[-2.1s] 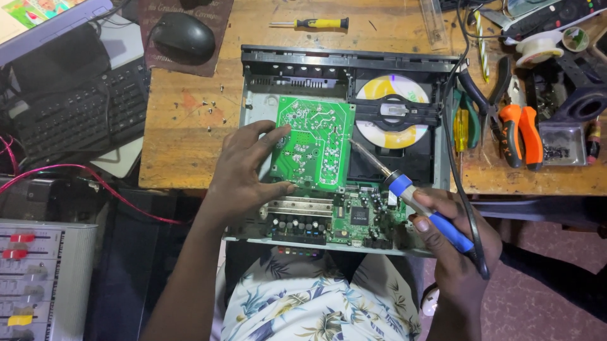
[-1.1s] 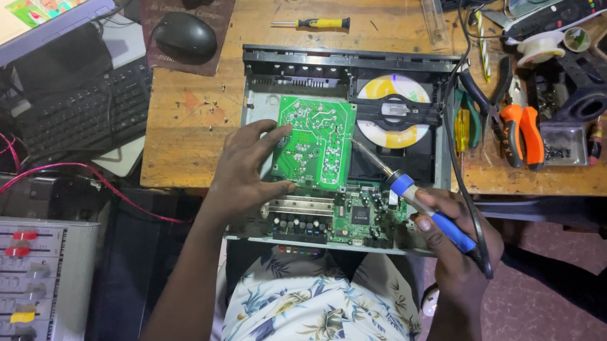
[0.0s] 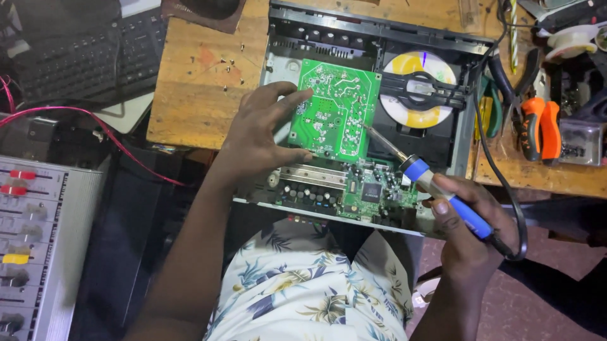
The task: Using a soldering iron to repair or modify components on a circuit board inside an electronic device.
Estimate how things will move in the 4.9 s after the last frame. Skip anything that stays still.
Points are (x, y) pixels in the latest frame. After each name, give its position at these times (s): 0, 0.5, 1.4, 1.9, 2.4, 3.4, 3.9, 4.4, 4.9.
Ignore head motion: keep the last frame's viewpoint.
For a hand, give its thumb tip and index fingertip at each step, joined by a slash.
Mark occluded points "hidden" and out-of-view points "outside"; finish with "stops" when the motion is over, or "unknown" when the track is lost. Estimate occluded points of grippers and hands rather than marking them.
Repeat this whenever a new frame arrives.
right hand: (438, 201)/(448, 182) (431, 200)/(445, 178) (427, 208)/(437, 187) (429, 207)/(440, 188) (432, 209)/(441, 190) (427, 210)/(434, 190) (417, 207)/(426, 193) (421, 207)/(431, 189) (445, 226)/(435, 198)

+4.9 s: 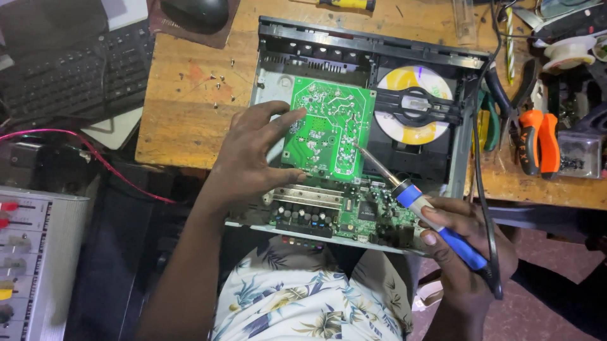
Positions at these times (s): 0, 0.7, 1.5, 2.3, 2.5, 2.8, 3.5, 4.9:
blue and grey soldering iron: (417, 203) (416, 204) (404, 202) stops
right hand: (443, 245)/(432, 217) (420, 233)/(431, 216) (411, 233)/(419, 215) (406, 233)/(413, 218) (405, 235)/(412, 217) (405, 235)/(413, 219) (402, 236)/(408, 219) (406, 236)/(416, 217)

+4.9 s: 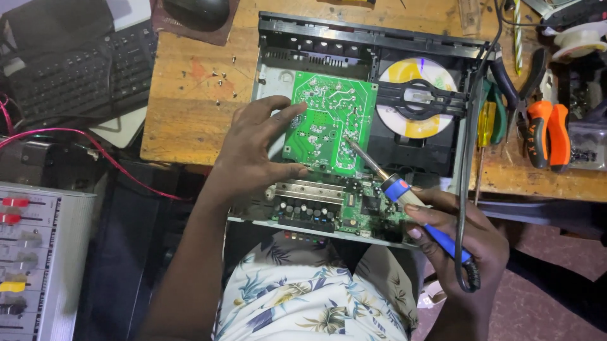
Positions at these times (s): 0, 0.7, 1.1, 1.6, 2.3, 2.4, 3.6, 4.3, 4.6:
right hand: (407, 230)/(417, 210) (405, 229)/(414, 211) (410, 227)/(418, 210) (407, 227)/(415, 210) (408, 226)/(415, 207) (408, 228)/(415, 208) (408, 228)/(415, 208) (426, 230)/(431, 213) (417, 229)/(423, 213)

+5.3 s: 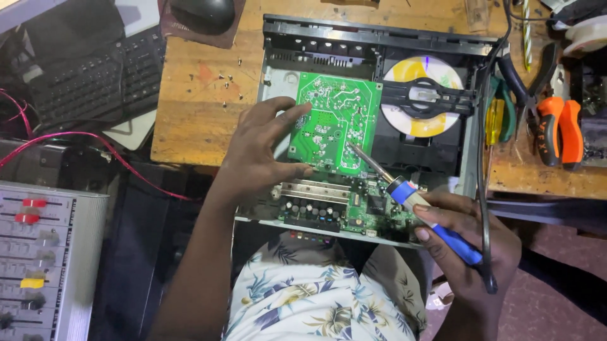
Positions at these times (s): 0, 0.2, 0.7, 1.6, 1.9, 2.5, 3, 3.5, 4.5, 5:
blue and grey soldering iron: (412, 199) (411, 198) (411, 197) (403, 202) (399, 207) (401, 207) (401, 206) (400, 207) (411, 209) (413, 210)
right hand: (417, 228)/(425, 211) (418, 229)/(424, 211) (418, 228)/(425, 210) (408, 231)/(409, 220) (396, 242)/(406, 223) (401, 240)/(405, 222) (402, 239)/(406, 221) (402, 238)/(407, 222) (416, 238)/(421, 224) (414, 238)/(421, 227)

